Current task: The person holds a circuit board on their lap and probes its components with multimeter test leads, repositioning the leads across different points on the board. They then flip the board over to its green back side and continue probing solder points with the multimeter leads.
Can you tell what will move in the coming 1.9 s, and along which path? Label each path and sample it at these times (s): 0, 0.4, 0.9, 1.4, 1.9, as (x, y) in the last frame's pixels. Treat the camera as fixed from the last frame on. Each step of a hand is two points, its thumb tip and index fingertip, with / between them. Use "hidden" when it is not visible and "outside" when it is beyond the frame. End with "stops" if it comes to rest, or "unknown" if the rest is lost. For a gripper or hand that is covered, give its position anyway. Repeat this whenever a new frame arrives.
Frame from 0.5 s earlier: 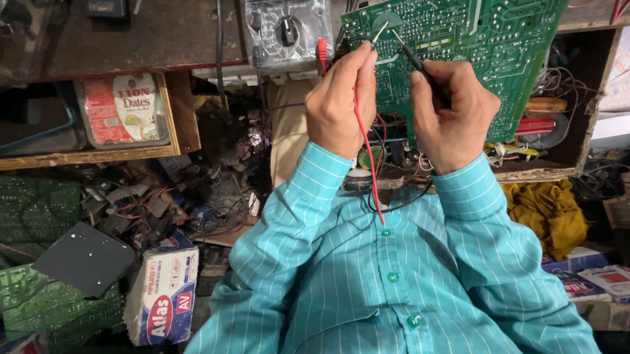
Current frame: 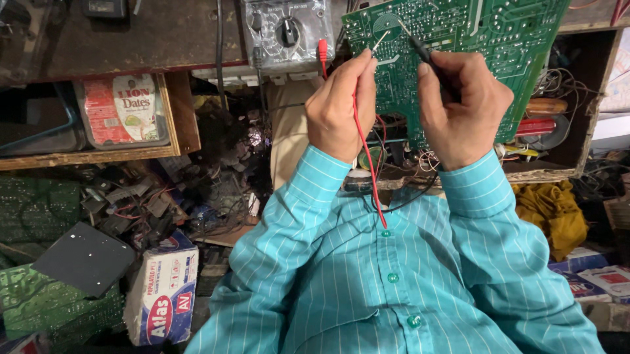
right hand: (426, 66)/(438, 67) (427, 64)/(436, 59) (423, 65)/(429, 60) (420, 66)/(425, 62) (418, 66)/(423, 62)

